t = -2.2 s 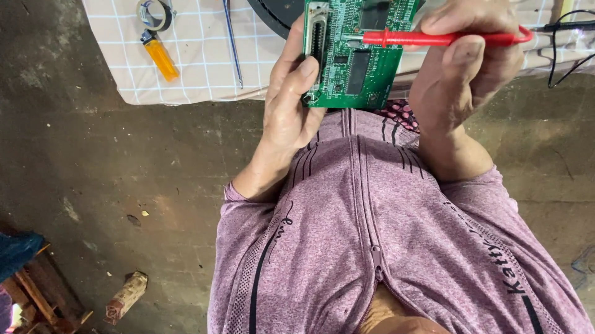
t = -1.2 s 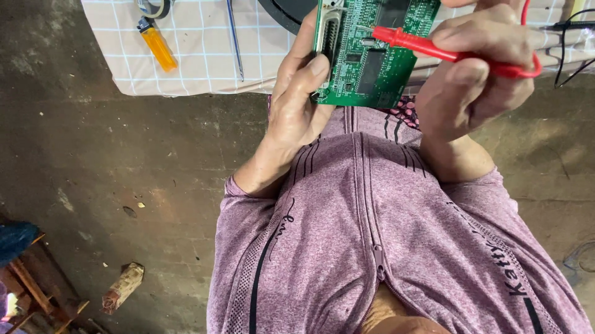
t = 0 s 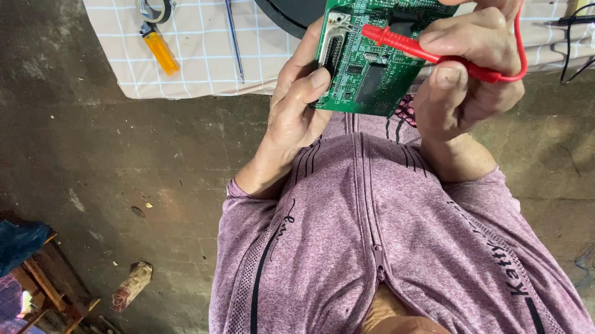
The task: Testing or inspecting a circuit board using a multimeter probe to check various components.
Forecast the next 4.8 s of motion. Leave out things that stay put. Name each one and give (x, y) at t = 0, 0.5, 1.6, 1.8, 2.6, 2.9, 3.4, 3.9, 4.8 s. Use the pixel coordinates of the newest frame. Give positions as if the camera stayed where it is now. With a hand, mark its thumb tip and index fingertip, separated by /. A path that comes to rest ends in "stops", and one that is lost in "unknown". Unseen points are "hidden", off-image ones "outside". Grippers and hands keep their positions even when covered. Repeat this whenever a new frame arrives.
green circuit board with long metal connector: (381, 41) (381, 41) (381, 34) (381, 34) (377, 31) (377, 32) (376, 30) (383, 31) (375, 31)
red multimeter probe: (430, 54) (432, 55) (428, 55) (431, 55) (419, 43) (415, 42) (420, 42) (440, 35) (457, 12)
left hand: (325, 74)/(326, 19) (323, 73)/(326, 17) (331, 68)/(337, 4) (333, 67)/(337, 5) (328, 59)/(329, 6) (327, 56)/(324, 8) (325, 53)/(323, 7) (329, 59)/(330, 6) (332, 60)/(338, 1)
right hand: (453, 68)/(429, 50) (455, 67)/(429, 49) (453, 69)/(425, 51) (459, 65)/(433, 53) (442, 53)/(421, 41) (435, 54)/(416, 38) (447, 53)/(424, 41) (468, 45)/(447, 32) (485, 6)/(470, 3)

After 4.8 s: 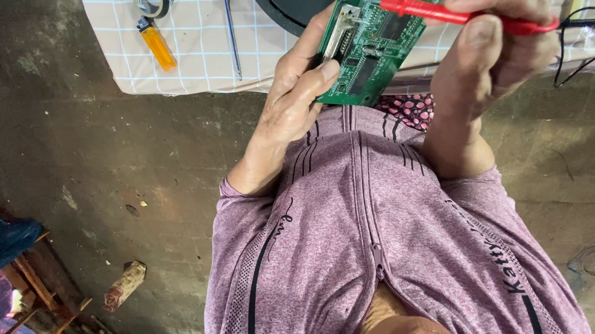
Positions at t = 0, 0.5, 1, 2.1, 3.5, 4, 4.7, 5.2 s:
green circuit board with long metal connector: (377, 33) (382, 45) (382, 45) (382, 45) (377, 28) (364, 14) (348, 1) outside
red multimeter probe: (459, 17) (456, 28) (452, 25) (453, 17) outside outside outside outside
left hand: (335, 62)/(342, 3) (334, 70)/(354, 16) (336, 71)/(355, 15) (340, 71)/(358, 18) (329, 55)/outside (294, 32)/outside outside outside
right hand: (487, 12)/(471, 9) (475, 22)/(450, 26) (473, 17)/(442, 20) (483, 4)/(441, 13) outside outside outside outside

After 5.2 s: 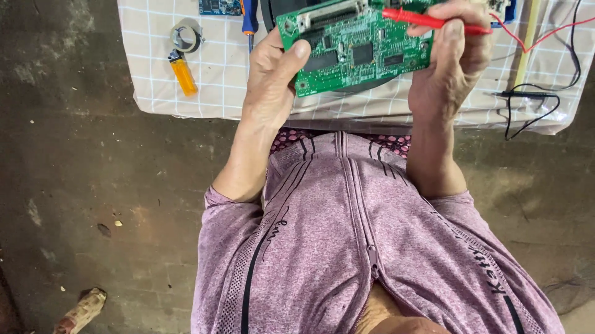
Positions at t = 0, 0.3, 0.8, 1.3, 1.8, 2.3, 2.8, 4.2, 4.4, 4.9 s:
green circuit board with long metal connector: (357, 45) (345, 49) (342, 76) (342, 86) (341, 90) (346, 92) (346, 94) (348, 96) (351, 97) (362, 88)
red multimeter probe: (433, 22) (416, 43) (437, 47) (431, 74) (424, 79) (426, 79) (425, 80) (426, 85) (429, 86) (428, 89)
left hand: (304, 47)/(307, 17) (304, 51)/(302, 28) (307, 62)/(311, 45) (305, 75)/(313, 56) (305, 80)/(312, 61) (311, 84)/(318, 67) (317, 88)/(322, 67) (335, 107)/(339, 84) (338, 107)/(343, 85) (342, 106)/(349, 90)
right hand: (455, 20)/(440, 19) (434, 44)/(420, 37) (465, 48)/(444, 41) (447, 76)/(427, 67) (438, 80)/(422, 74) (446, 79)/(426, 74) (443, 77)/(424, 75) (445, 80)/(423, 81) (450, 79)/(428, 81) (444, 83)/(424, 85)

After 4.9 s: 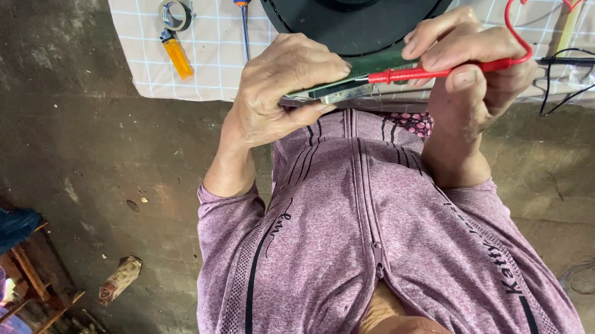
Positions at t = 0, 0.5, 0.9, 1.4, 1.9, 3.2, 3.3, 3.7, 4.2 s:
green circuit board with long metal connector: (358, 72) (358, 58) (360, 55) (360, 56) (355, 69) (352, 56) (352, 55) (352, 59) (347, 57)
red multimeter probe: (439, 71) (441, 71) (441, 73) (442, 68) (468, 56) (470, 37) (484, 32) (525, 34) (465, 26)
left hand: (334, 95)/(343, 74) (333, 94)/(346, 68) (335, 88)/(349, 70) (336, 91)/(347, 71) (333, 87)/(333, 59) (295, 41)/(290, 24) (294, 40)/(290, 24) (294, 37)/(288, 30) (291, 42)/(301, 17)
right hand: (457, 64)/(435, 65) (460, 66)/(437, 64) (461, 71)/(437, 68) (463, 63)/(440, 62) (499, 46)/(470, 46) (486, 39)/(494, 33) (492, 37)/(505, 25) (495, 18)/(503, 12) (489, 25)/(468, 23)

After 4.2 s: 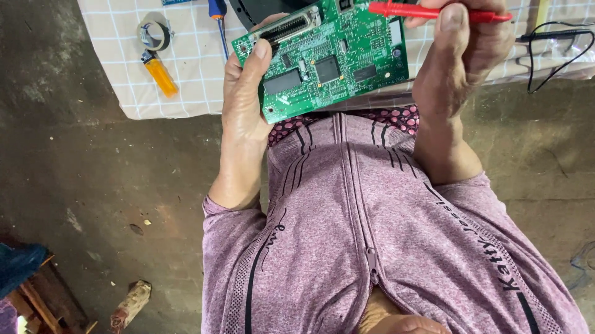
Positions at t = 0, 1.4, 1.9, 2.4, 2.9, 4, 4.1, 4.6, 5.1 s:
green circuit board with long metal connector: (324, 58) (265, 55) (261, 60) (260, 64) (271, 59) (284, 56) stops
red multimeter probe: (433, 13) (416, 15) (399, 37) (393, 61) (401, 44) (405, 44) (409, 39) stops
left hand: (265, 49)/(274, 24) (205, 63)/(215, 39) (197, 71)/(198, 63) (200, 79)/(196, 62) (206, 78)/(199, 75) (222, 73)/(220, 48) stops
right hand: (455, 10)/(436, 10) outside (423, 6)/(382, 20) (402, 27)/(401, 74) (430, 35)/(416, 35) (431, 35)/(418, 37) stops

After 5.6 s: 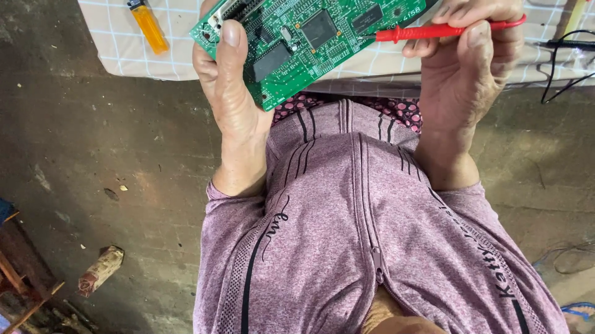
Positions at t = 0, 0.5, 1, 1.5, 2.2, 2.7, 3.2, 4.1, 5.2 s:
green circuit board with long metal connector: (309, 23) (311, 22) (312, 23) (311, 23) (316, 23) (328, 26) (248, 10) outside outside
red multimeter probe: (443, 31) (435, 33) (438, 32) (454, 24) (438, 49) (444, 51) (441, 36) (431, 52) (487, 23)
left hand: (233, 34)/outside (237, 34)/(218, 3) (235, 34)/(219, 6) (235, 34)/outside (238, 30)/(218, 0) (264, 30)/(241, 3) (178, 30)/outside outside outside
right hand: (475, 23)/(459, 26) (464, 25)/(444, 27) (472, 25)/(451, 26) (491, 16)/(470, 21) (481, 61)/(460, 43) (484, 54)/(459, 43) (483, 2)/(457, 4) (425, 33)/(417, 35) (487, 14)/(484, 21)

